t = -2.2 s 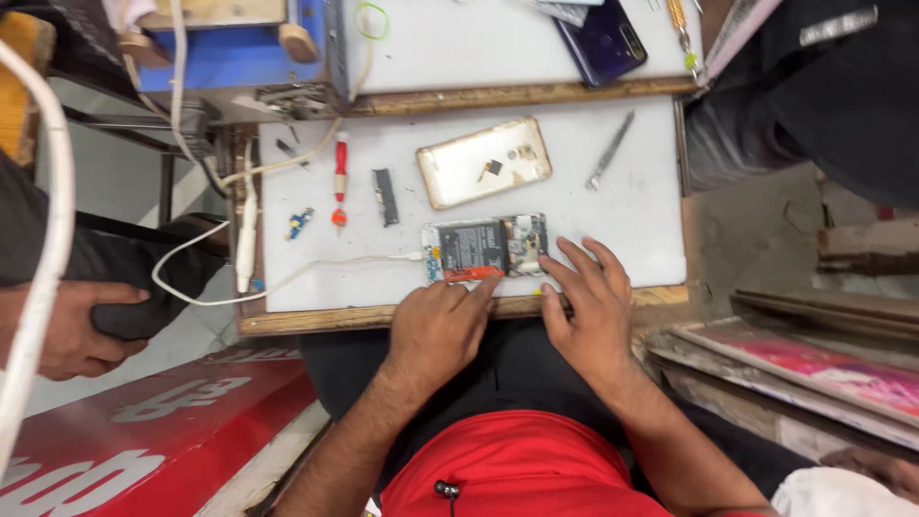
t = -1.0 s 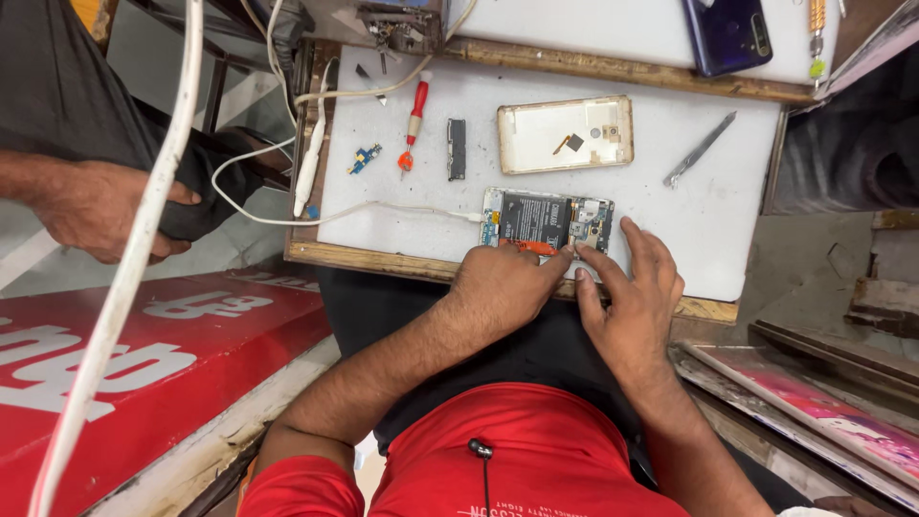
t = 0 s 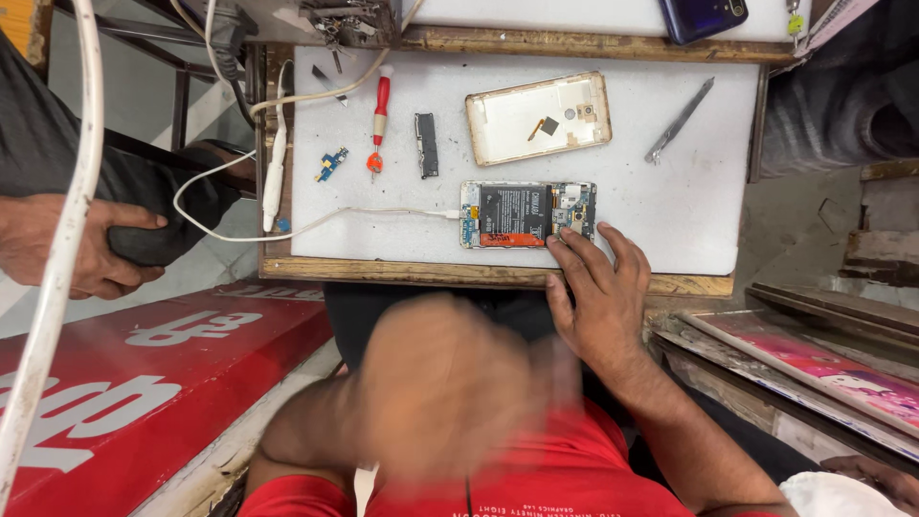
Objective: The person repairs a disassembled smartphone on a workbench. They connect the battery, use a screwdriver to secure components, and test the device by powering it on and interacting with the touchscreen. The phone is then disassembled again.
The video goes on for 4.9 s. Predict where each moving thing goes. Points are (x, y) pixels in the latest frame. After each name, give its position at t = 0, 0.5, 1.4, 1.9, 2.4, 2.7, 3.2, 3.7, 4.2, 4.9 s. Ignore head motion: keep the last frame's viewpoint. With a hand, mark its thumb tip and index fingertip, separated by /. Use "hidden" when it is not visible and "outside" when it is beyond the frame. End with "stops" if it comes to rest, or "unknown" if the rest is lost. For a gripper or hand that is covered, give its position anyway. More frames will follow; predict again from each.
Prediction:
left hand: (522, 381)/(540, 342) (328, 211)/(330, 190) (343, 218)/(338, 186) (490, 283)/(496, 267) (514, 272)/(520, 255) (521, 276)/(532, 253) (529, 275)/(549, 242) (553, 276)/(556, 240) (549, 278)/(551, 251) (544, 271)/(553, 242)
right hand: (553, 277)/(553, 241) (551, 282)/(554, 242) (551, 286)/(555, 248) (552, 285)/(558, 246) (564, 279)/(570, 242) (557, 280)/(564, 242) (563, 278)/(566, 240) (566, 274)/(564, 237) stops

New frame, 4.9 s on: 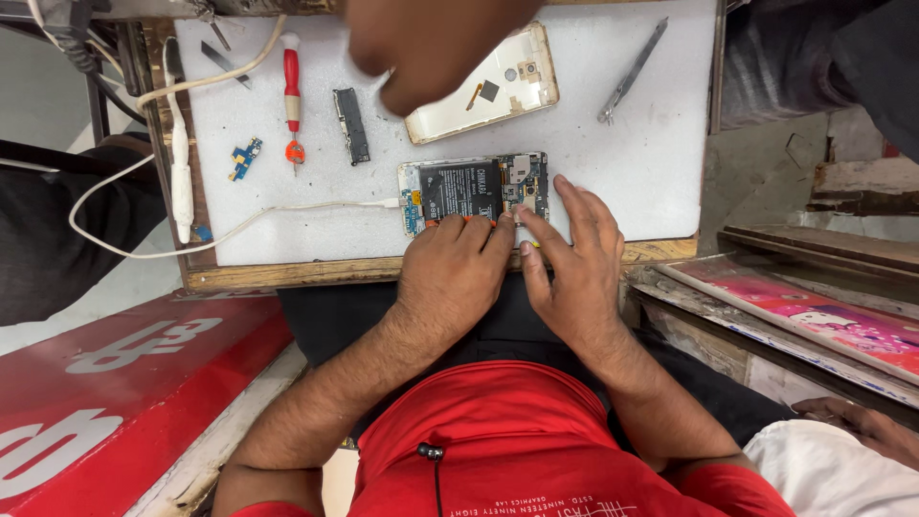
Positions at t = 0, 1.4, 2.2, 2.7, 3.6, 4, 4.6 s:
left hand: (501, 249)/(506, 218) (464, 248)/(468, 217) (481, 252)/(485, 219) (505, 253)/(498, 216) (485, 236)/(499, 211) (487, 242)/(496, 191) (483, 243)/(501, 192)
right hand: (530, 247)/(524, 209) (527, 250)/(530, 209) (524, 249)/(525, 204) (522, 248)/(516, 209) (534, 238)/(533, 200) (534, 239)/(534, 201) (743, 386)/(797, 379)

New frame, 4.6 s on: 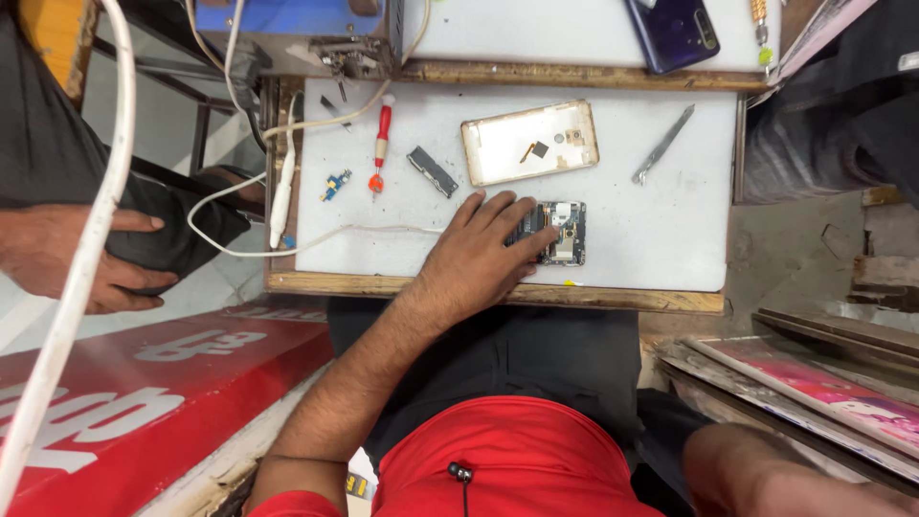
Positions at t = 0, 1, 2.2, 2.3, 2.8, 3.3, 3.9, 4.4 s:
small metal connector bracket: hidden hidden hidden (558, 278) (557, 276) (628, 209) stops
left hand: (528, 274)/(551, 231) (523, 279)/(527, 240) (556, 288)/(555, 274) (553, 290)/(552, 268) (514, 274)/(512, 266) (443, 242)/(444, 219) (450, 242)/(453, 225) (453, 242)/(453, 224)
right hand: (773, 411)/(823, 403) (572, 288)/(564, 254) (556, 291)/(561, 283) (555, 292)/(557, 285) (558, 289)/(558, 279) (639, 219)/(642, 215) (544, 282)/(530, 259) (465, 294)/(467, 249)

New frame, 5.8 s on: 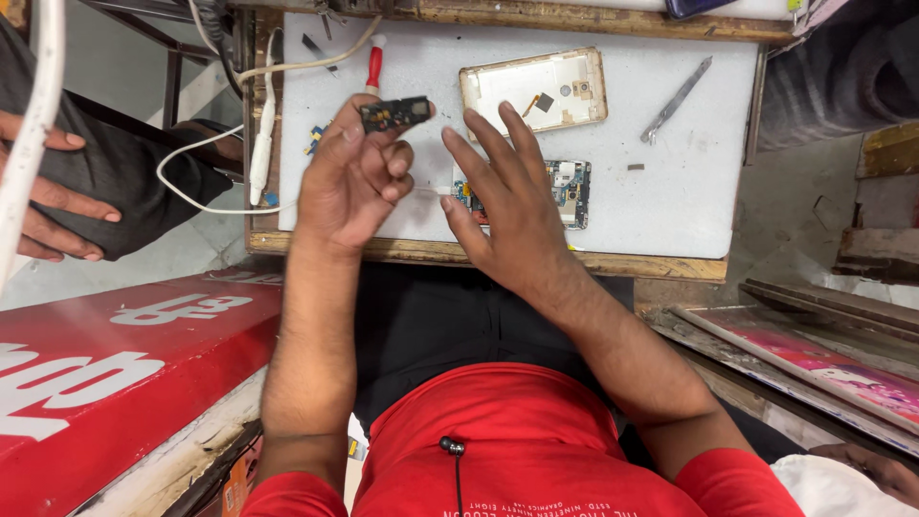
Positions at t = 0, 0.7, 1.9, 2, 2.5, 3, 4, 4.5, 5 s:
black plastic speaker module: (395, 113) (427, 134) (421, 173) (442, 184) (471, 191) (469, 189) (463, 251) (471, 280) (474, 190)
left hand: (353, 129)/(375, 108) (404, 177)/(411, 144) (434, 193)/(417, 143) (447, 197)/(447, 154) (473, 197)/(475, 161) (472, 191)/(468, 152) (432, 257)/(436, 246) (455, 273)/(467, 262) (472, 185)/(472, 161)
right hand: (451, 201)/(452, 136) (409, 234)/(414, 159) (501, 282)/(488, 262) (494, 283)/(482, 257) (480, 273)/(477, 236) (473, 275)/(472, 232) (493, 278)/(493, 241) (491, 282)/(476, 264) (482, 260)/(475, 232)

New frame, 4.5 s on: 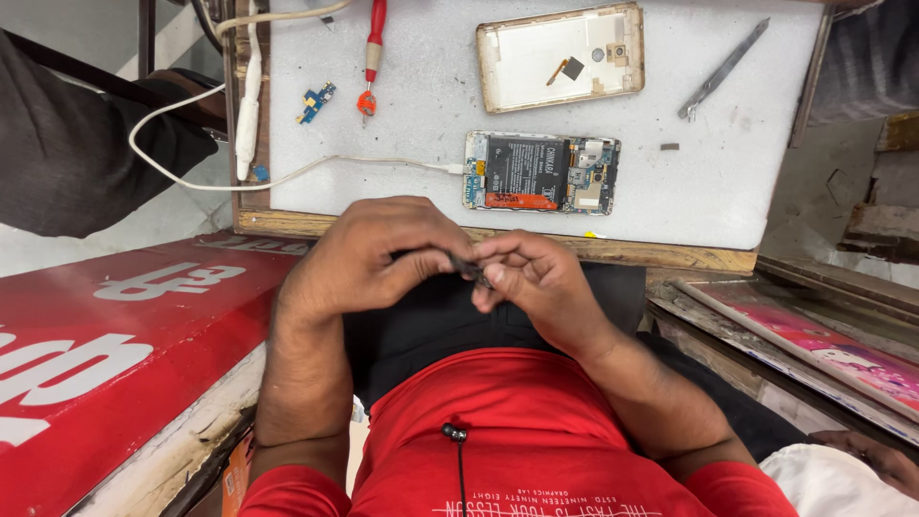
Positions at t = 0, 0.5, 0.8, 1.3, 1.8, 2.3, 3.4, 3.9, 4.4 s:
black plastic speaker module: (472, 270) (478, 168) (475, 168) (477, 169) (475, 169) (479, 166) (479, 167) (480, 162) (475, 159)
left hand: (456, 264)/(469, 252) (475, 163)/(475, 135) (474, 155)/(472, 131) (477, 157)/(466, 136) (471, 178)/(465, 140) (461, 190)/(469, 127) (465, 197)/(473, 140) (461, 197)/(473, 145) (449, 164)/(464, 130)
right hand: (493, 269)/(478, 249) (483, 244)/(477, 215) (483, 243)/(479, 212) (483, 241)/(486, 197) (483, 242)/(480, 203) (481, 244)/(475, 201) (474, 248)/(475, 198) (466, 237)/(477, 176) (457, 234)/(471, 169)

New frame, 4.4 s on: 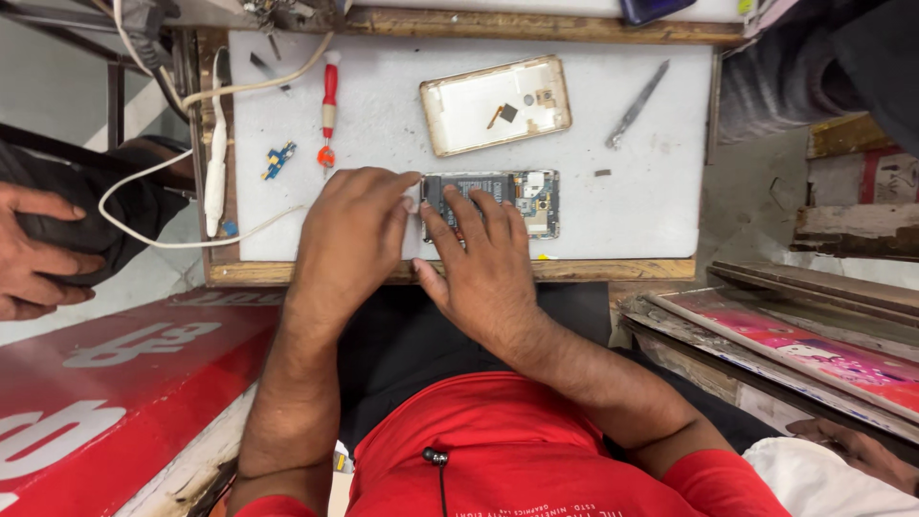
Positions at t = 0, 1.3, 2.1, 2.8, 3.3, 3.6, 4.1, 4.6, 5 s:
red precision screwdriver: (329, 109) (341, 143) (281, 141) (345, 122) (376, 145) stops
left hand: (404, 203)/(414, 172) (320, 169)/(312, 157) (304, 152)/(220, 104) (366, 131)/(304, 71) (400, 144)/(331, 92) (391, 138)/(321, 88) stops

